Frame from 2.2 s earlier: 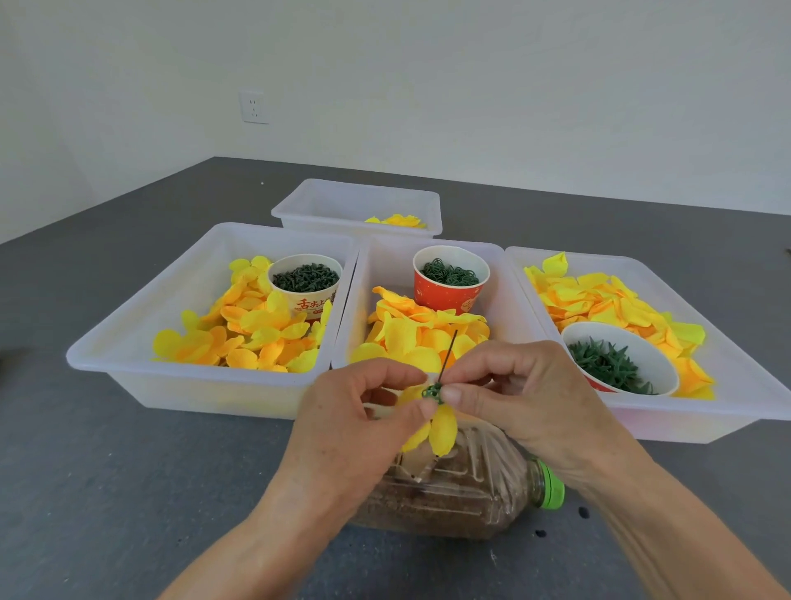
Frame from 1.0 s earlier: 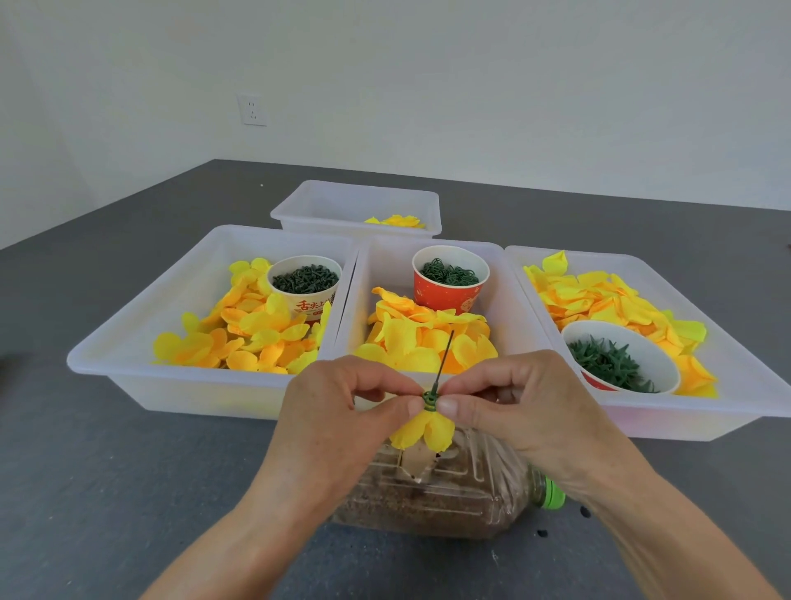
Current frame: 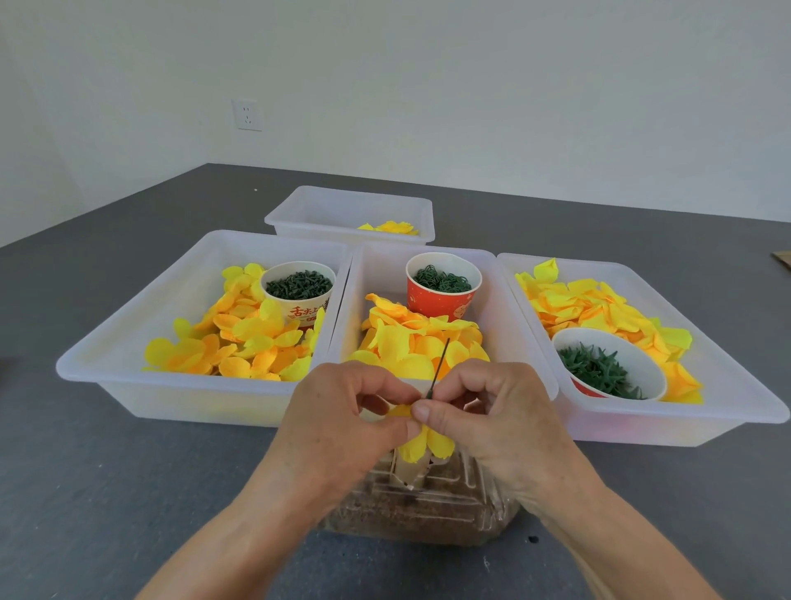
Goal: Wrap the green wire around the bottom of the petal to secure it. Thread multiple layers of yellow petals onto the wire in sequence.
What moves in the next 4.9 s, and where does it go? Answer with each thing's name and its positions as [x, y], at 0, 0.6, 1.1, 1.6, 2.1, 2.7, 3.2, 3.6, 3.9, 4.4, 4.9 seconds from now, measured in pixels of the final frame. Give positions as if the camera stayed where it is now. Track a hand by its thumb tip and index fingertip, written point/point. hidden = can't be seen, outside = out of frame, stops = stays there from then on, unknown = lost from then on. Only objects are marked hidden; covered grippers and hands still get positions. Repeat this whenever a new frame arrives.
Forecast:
yellow four-lobed petal layer: hidden hidden hidden hidden [429, 318] [453, 298] [449, 284] [449, 264] [458, 254] [458, 312] [447, 329]
left hand: [426, 421]/[433, 393] [426, 398]/[427, 393] [427, 399]/[424, 400] [431, 406]/[430, 398] [383, 308]/[388, 311] [410, 281]/[397, 268] [442, 276]/[443, 264] [425, 256]/[432, 250] [435, 260]/[445, 249] [454, 326]/[457, 300] [447, 339]/[447, 317]
right hand: [404, 409]/[422, 418] [418, 402]/[425, 405] [422, 402]/[425, 409] [436, 367]/[439, 374] [431, 329]/[431, 307] [470, 271]/[462, 279] [469, 240]/[453, 245] [470, 255]/[450, 235] [470, 272]/[450, 246] [470, 323]/[440, 323] [449, 327]/[433, 327]

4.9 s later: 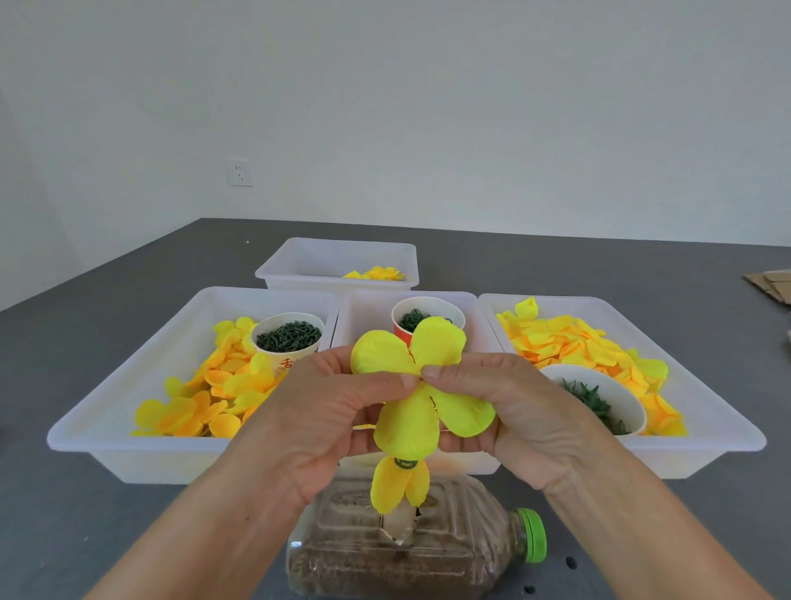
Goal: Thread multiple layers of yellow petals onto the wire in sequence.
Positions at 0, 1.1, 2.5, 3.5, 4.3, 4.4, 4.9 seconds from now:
yellow four-lobed petal layer: [420, 384] [424, 396] [412, 448] [405, 471] [410, 471] [408, 471] [409, 478]
left hand: [419, 396]/[422, 370] [420, 408]/[429, 385] [409, 455]/[402, 415] [403, 442]/[415, 440] [407, 453]/[406, 445] [407, 456]/[409, 446] [417, 461]/[413, 452]
right hand: [420, 383]/[408, 382] [423, 388]/[402, 381] [415, 454]/[397, 415] [398, 459]/[394, 456] [403, 456]/[407, 459] stops

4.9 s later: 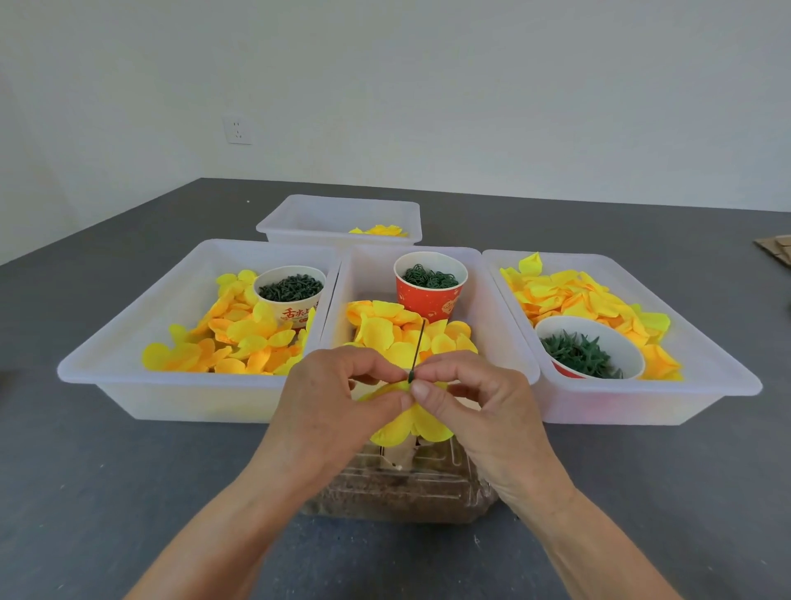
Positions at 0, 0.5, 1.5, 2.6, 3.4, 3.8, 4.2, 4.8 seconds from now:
yellow four-lobed petal layer: hidden hidden hidden [385, 331] [397, 293] [375, 282] [406, 266] [423, 264]
left hand: [417, 392]/[413, 382] [412, 383]/[418, 366] [414, 382]/[414, 373] [338, 316]/[364, 338] [417, 299]/[382, 291] [353, 271]/[355, 274] [365, 245]/[376, 273] [413, 312]/[410, 287]
right hand: [406, 383]/[406, 382] [402, 386]/[401, 378] [418, 403]/[418, 389] [390, 333]/[379, 324] [411, 282]/[406, 272] [425, 271]/[408, 246] [400, 270]/[401, 263] [414, 268]/[414, 261]

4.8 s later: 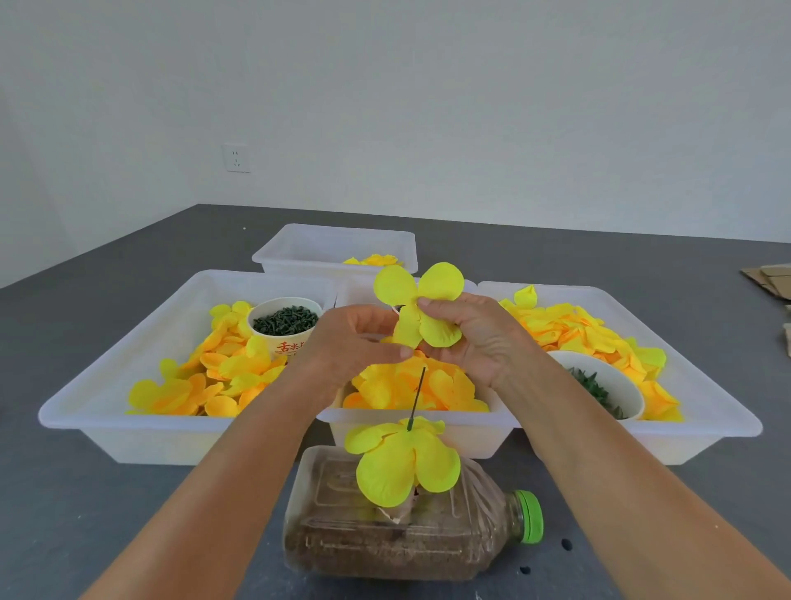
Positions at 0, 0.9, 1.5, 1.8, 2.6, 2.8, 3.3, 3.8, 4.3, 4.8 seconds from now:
yellow four-lobed petal layer: [404, 456] [404, 456] [404, 456] [404, 456] [404, 456] [404, 456] [404, 456] [394, 480] [388, 472] [380, 467]
yellow four-lobed petal layer: [420, 302] [445, 302] [426, 348] [425, 357] [422, 381] [419, 383] [412, 414] stops
left hand: [410, 351]/[408, 325] [370, 298]/[378, 317] [431, 346]/[426, 335] [425, 353]/[416, 360] [422, 388]/[424, 371] [419, 383]/[420, 372] [404, 410]/[402, 410] [362, 411]/[351, 400] [365, 432]/[366, 414] [368, 413]/[374, 376]
right hand: [411, 306]/[411, 299] [443, 302]/[436, 294] [438, 355]/[414, 344] [430, 357]/[414, 355] [431, 380]/[417, 380] [427, 381]/[406, 375] [404, 413]/[409, 413] [426, 416]/[401, 404] [425, 404]/[399, 402] [421, 397]/[391, 384]

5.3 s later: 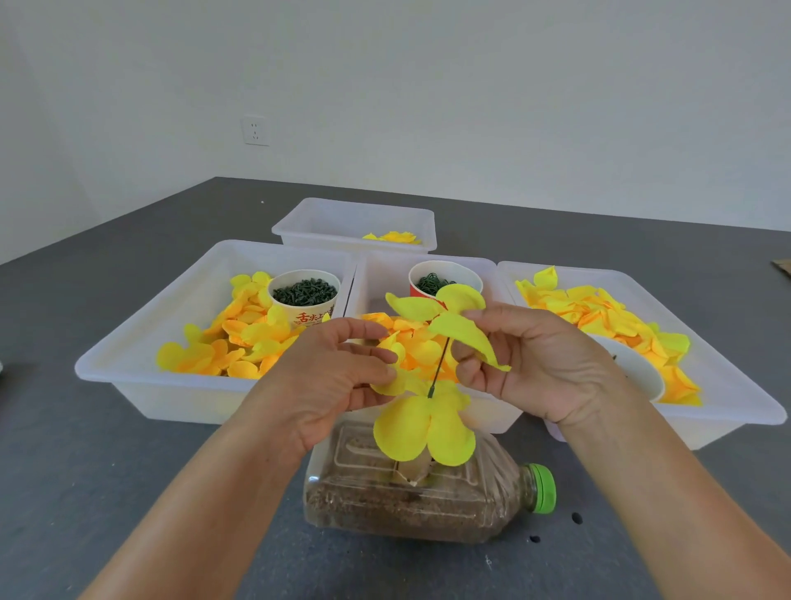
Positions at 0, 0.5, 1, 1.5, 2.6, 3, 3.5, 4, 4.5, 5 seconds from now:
yellow four-lobed petal layer: [423, 418] [429, 420] [414, 414] [413, 416] [418, 406] [412, 395] [420, 403] [419, 393] [418, 400] [417, 409]
yellow four-lobed petal layer: [450, 319] [473, 319] [495, 358] [501, 376] [479, 381] [463, 362] [470, 371] [454, 361] [484, 362] [506, 445]
left hand: [395, 374]/[399, 338] [401, 416]/[406, 357] [404, 378]/[402, 346] [410, 387]/[416, 360] [424, 448]/[380, 384] [425, 465]/[411, 422] [412, 467]/[406, 433] [410, 435]/[383, 405] [384, 371]/[372, 351] [382, 449]/[411, 406]
right hand: [460, 322]/[449, 317] [479, 325]/[472, 315] [486, 354]/[467, 341] [472, 373]/[456, 362] [437, 400]/[430, 382] [433, 390]/[420, 370] [425, 396]/[419, 381] [409, 388]/[398, 367] [439, 373]/[440, 363] [462, 499]/[441, 421]

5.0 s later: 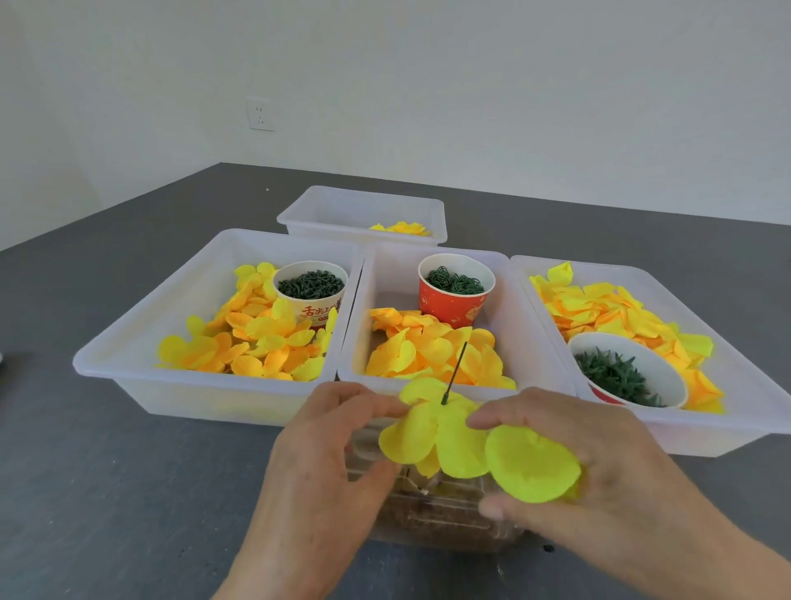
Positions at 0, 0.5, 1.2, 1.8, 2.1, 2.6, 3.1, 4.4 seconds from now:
yellow four-lobed petal layer: [439, 426] [450, 399] [440, 416] [437, 435] [437, 427] [434, 437] [436, 439] [439, 446]
yellow four-lobed petal layer: [531, 461] [565, 454] [552, 454] [527, 449] [527, 436] [486, 417] [493, 424] [487, 358]
left hand: [393, 456]/[426, 414] [413, 382]/[417, 372] [405, 390]/[394, 368] [401, 437]/[431, 394] [449, 410]/[435, 396] [451, 416]/[451, 375] [448, 419]/[444, 393] [454, 357]/[459, 368]
right hand: [481, 517]/[460, 433] [508, 434]/[489, 416] [498, 444]/[495, 431] [461, 443]/[471, 424] [472, 411]/[475, 406] [425, 402]/[432, 395] [437, 406]/[432, 394] [499, 348]/[461, 329]

